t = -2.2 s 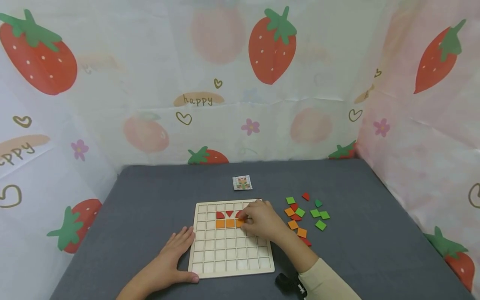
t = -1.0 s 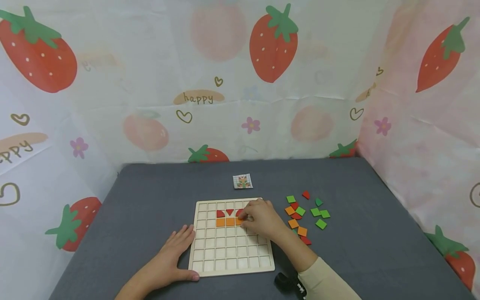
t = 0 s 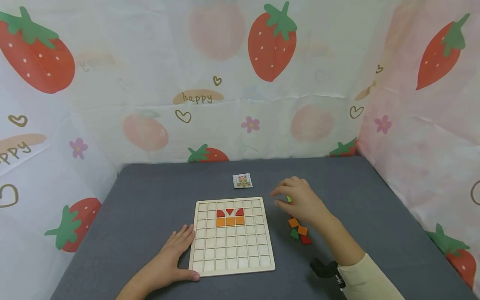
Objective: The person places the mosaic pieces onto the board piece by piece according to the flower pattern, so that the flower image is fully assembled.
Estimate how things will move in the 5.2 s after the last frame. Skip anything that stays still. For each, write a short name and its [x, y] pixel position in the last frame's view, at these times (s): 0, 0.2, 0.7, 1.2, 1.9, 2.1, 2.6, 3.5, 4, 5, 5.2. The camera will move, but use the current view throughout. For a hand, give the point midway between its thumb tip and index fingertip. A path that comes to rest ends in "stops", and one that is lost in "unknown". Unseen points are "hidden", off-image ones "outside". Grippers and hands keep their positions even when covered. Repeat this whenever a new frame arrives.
orange square tile: [290, 210] [290, 210] [290, 210] [289, 209] [289, 210] [289, 210] [288, 210] [285, 206] [269, 203] [235, 220] [232, 223]
right hand: [268, 197] [274, 198] [281, 200] [281, 207] [279, 208] [278, 208] [279, 207] [276, 203] [261, 200] [231, 216] [228, 220]

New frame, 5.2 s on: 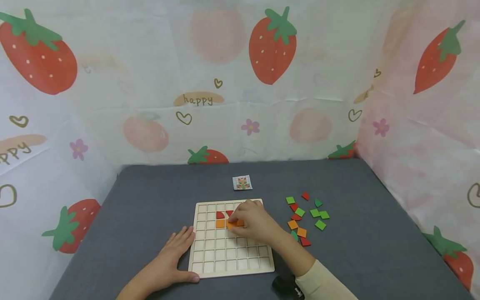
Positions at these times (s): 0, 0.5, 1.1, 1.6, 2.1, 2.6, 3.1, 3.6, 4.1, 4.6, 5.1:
right hand: [227, 222] [226, 227] [225, 228] [225, 228] [225, 228] [240, 208] [274, 193] [299, 188] [309, 189] [309, 196] [308, 199]

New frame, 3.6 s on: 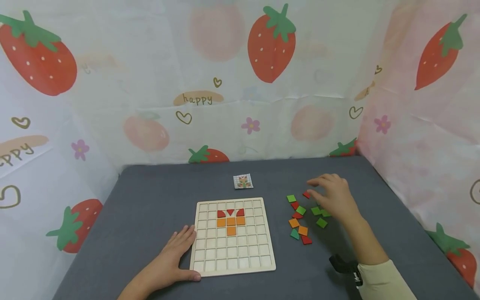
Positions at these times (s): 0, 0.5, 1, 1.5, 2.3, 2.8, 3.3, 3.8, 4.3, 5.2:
dark green quarter-circle tile: [319, 201] [319, 201] [320, 201] [320, 200] [318, 200] [317, 200] [313, 197] [301, 197] [283, 202] [249, 219]
right hand: [300, 186] [310, 188] [310, 195] [310, 198] [308, 196] [307, 196] [303, 193] [291, 194] [273, 200] [242, 215]

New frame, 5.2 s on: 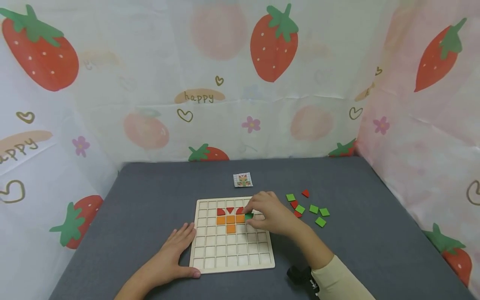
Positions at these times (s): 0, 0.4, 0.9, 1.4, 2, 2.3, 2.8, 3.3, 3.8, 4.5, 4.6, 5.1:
dark green quarter-circle tile: [249, 217] [245, 221] [242, 226] stops
right hand: [242, 213] [239, 218] [235, 223] [234, 225] [234, 225] [235, 225] [237, 224] [252, 206] [276, 205] [283, 226] stops

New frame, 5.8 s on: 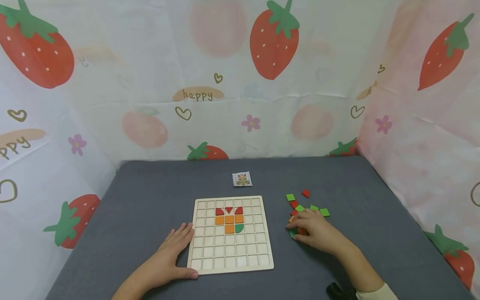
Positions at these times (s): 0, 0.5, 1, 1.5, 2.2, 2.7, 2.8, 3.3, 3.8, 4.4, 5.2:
dark green quarter-circle tile: [293, 233] [291, 233] [291, 234] [289, 232] [272, 218] [247, 215] [242, 216] [223, 222] [219, 226] stops
right hand: [283, 228] [283, 228] [284, 229] [282, 228] [265, 215] [242, 213] [238, 213] [220, 218] [217, 223] stops

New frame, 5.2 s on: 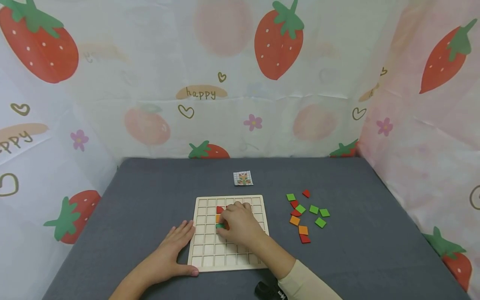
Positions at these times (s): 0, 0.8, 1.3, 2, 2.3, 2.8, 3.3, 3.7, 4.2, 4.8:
right hand: [217, 223] [218, 222] [218, 222] [247, 193] [266, 192] [287, 197] [296, 213] [296, 219] [300, 215] [309, 218]

